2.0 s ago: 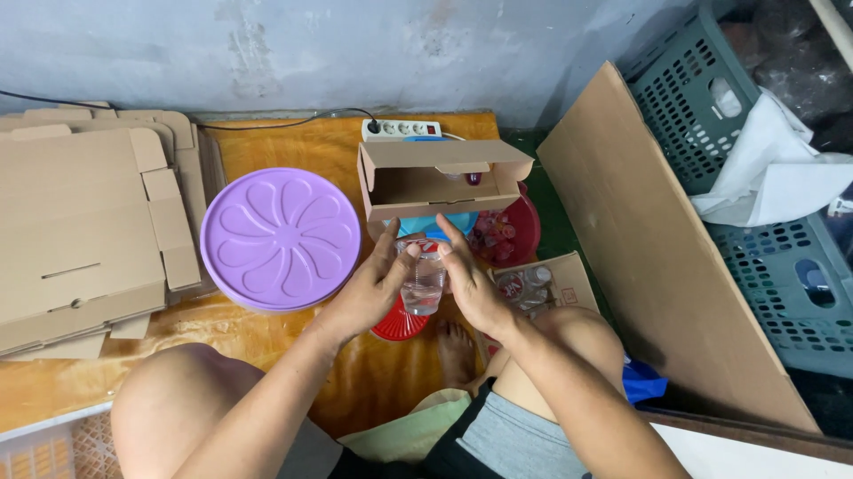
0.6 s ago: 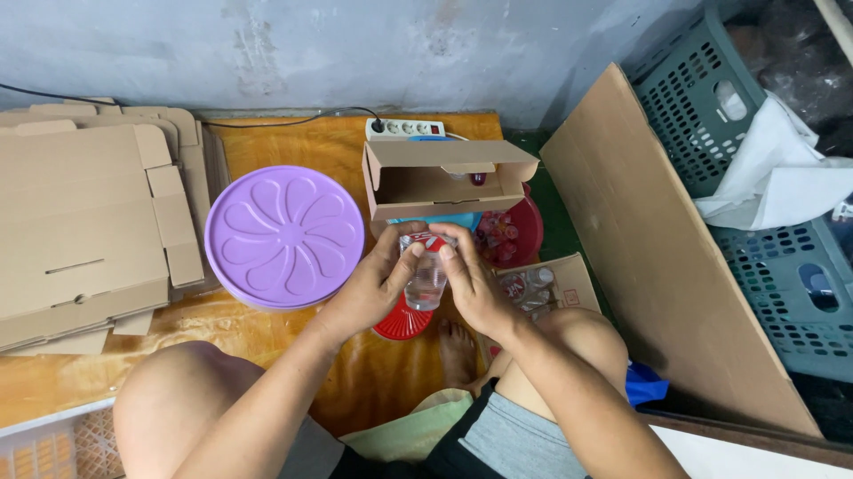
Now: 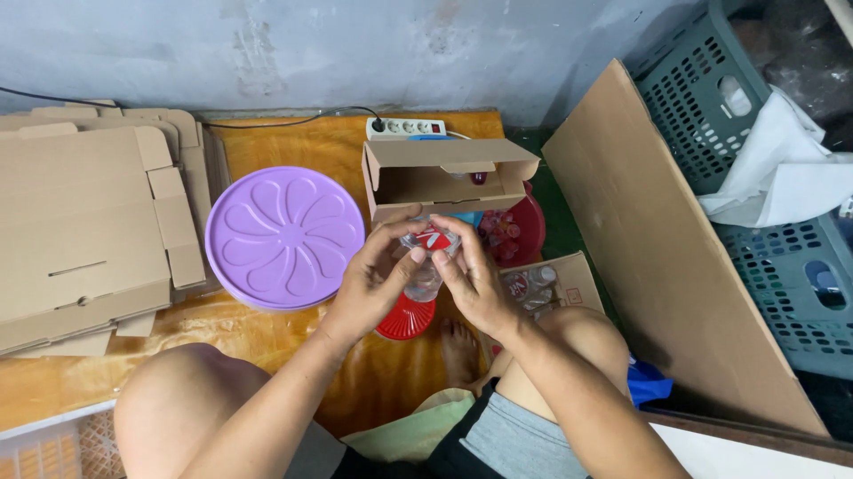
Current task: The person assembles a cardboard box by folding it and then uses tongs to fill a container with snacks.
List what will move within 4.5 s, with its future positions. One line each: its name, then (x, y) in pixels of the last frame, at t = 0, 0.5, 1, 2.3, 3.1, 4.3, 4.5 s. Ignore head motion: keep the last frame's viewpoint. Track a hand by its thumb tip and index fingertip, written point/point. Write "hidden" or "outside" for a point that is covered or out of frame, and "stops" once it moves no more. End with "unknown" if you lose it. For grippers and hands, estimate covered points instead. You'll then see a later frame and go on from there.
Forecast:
right hand: (436, 260)/(433, 224) (438, 257)/(431, 223) (445, 253)/(430, 221) (440, 244)/(422, 218) (435, 250)/(437, 225) (436, 244)/(432, 234) (435, 243)/(431, 232)

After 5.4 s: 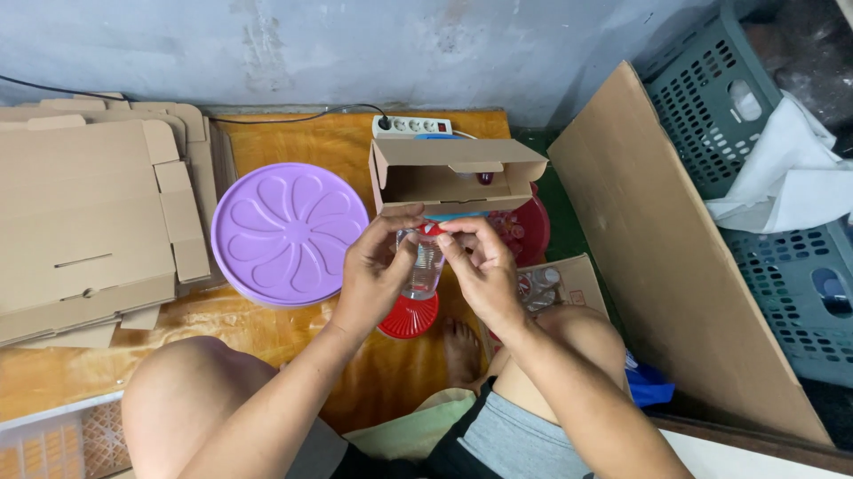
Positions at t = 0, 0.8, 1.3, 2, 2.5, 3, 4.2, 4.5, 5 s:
left hand: (416, 238)/(424, 222) (406, 237)/(409, 212) (415, 231)/(409, 208) (423, 246)/(416, 211) (418, 233)/(421, 216) (416, 230)/(422, 223) (420, 236)/(436, 218) (422, 236)/(439, 221) (426, 243)/(432, 218)
right hand: (441, 239)/(441, 229) (433, 244)/(444, 209) (422, 266)/(460, 200) (441, 246)/(443, 217) (442, 243)/(446, 220) (444, 243)/(447, 221) (444, 240)/(444, 228) stops

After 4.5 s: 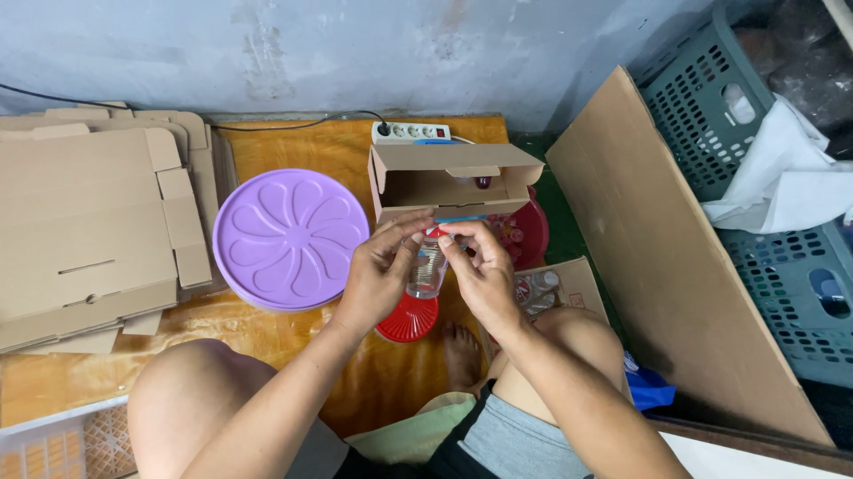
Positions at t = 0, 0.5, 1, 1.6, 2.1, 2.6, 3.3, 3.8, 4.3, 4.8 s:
clear water cup with red label: (428, 263) (426, 264) (412, 252) (446, 237) (429, 208) (434, 203) (430, 194) (435, 187) (441, 192) (451, 188)
folded brown cardboard box with lid: (453, 182) (453, 182) (453, 182) (453, 182) (453, 182) (455, 167) (459, 171) (448, 176) (444, 180) (423, 178)
left hand: (420, 238)/(437, 223) (424, 245)/(430, 220) (399, 241)/(399, 226) (428, 241)/(420, 217) (419, 220)/(398, 198) (426, 219)/(400, 179) (427, 209)/(398, 174) (430, 183)/(407, 182) (431, 203)/(408, 180) (440, 175)/(429, 171)
right hand: (444, 241)/(444, 231) (442, 240)/(440, 231) (413, 277)/(433, 228) (446, 260)/(452, 215) (477, 208)/(468, 190) (465, 197)/(459, 189) (483, 198)/(472, 168) (492, 188)/(481, 168) (513, 188)/(513, 180) (485, 196)/(481, 190)

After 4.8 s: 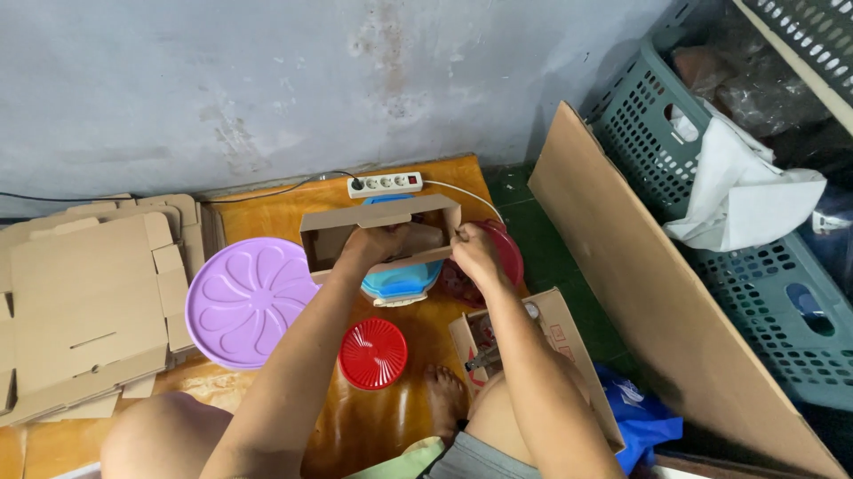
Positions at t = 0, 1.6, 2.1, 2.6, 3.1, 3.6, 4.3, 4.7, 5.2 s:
folded brown cardboard box with lid: (381, 236) (381, 253) (381, 253) (381, 253) (381, 253) (381, 253) (381, 253) (384, 242) (386, 239)
right hand: (455, 240)/(454, 232) (534, 429)/(542, 426) (520, 427)/(519, 431) (525, 421)/(532, 430) (535, 332)/(539, 319) (427, 263)/(421, 255) (474, 209)/(474, 195) (464, 198)/(459, 195) (456, 205)/(461, 206)

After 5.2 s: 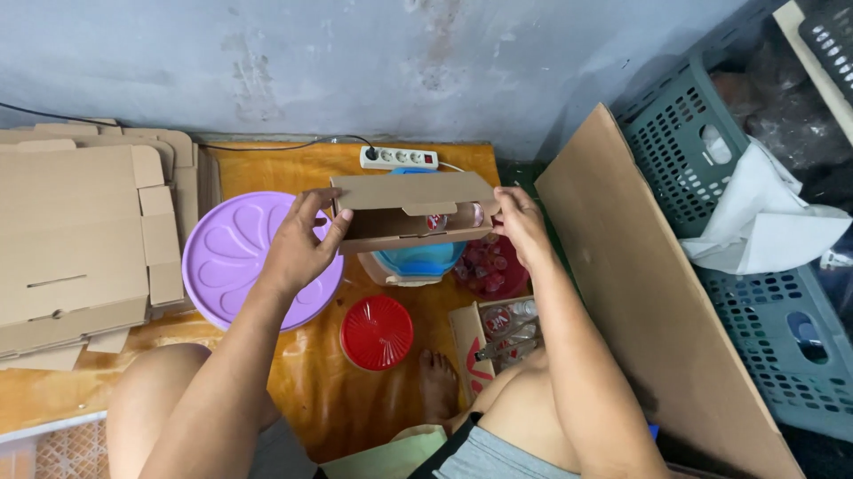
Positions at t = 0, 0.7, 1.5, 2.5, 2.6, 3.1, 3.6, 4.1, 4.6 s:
left hand: (348, 213)/(339, 192) (348, 228)/(341, 198) (351, 231)/(343, 199) (404, 225)/(407, 220) (404, 225)/(406, 220) (401, 224)/(404, 224) (402, 224)/(405, 222) (401, 233)/(408, 231) (402, 232)/(406, 228)
right hand: (497, 187)/(495, 190) (461, 213)/(471, 182) (441, 227)/(451, 194) (437, 233)/(444, 209) (437, 232)/(444, 210) (435, 222)/(441, 213) stops

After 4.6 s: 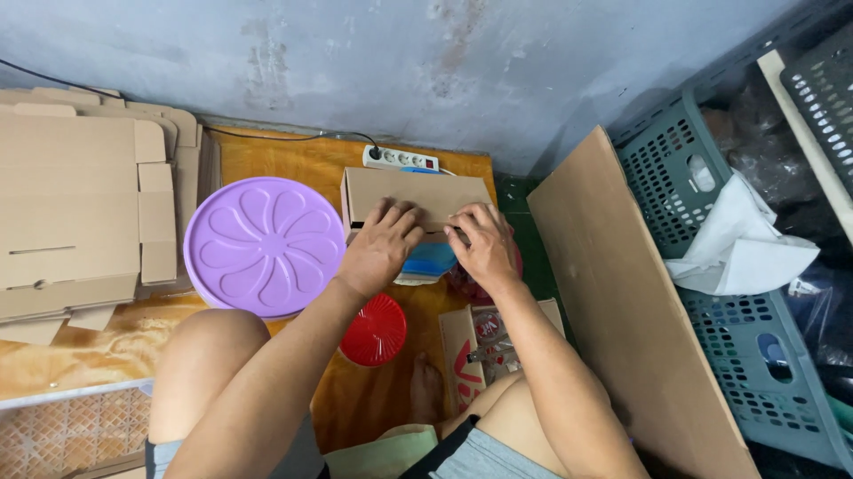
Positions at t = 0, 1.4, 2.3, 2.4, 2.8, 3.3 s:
left hand: (415, 235)/(419, 231) (413, 235)/(423, 233) (385, 214)/(354, 174) (385, 202)/(346, 172) (386, 224)/(354, 181) (378, 235)/(361, 188)
right hand: (445, 228)/(451, 225) (442, 231)/(451, 229) (479, 232)/(497, 196) (475, 232)/(496, 194) stops

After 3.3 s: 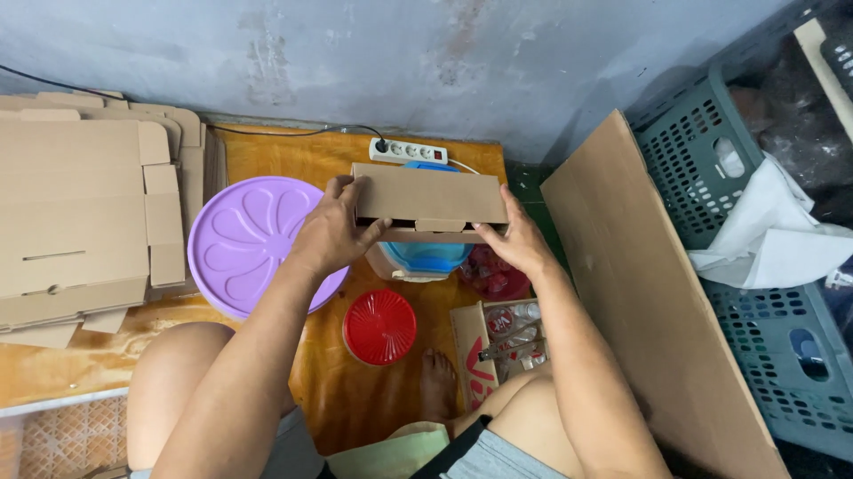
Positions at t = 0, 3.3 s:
folded brown cardboard box with lid: (428, 204) (382, 188)
right hand: (476, 225)/(503, 185) outside

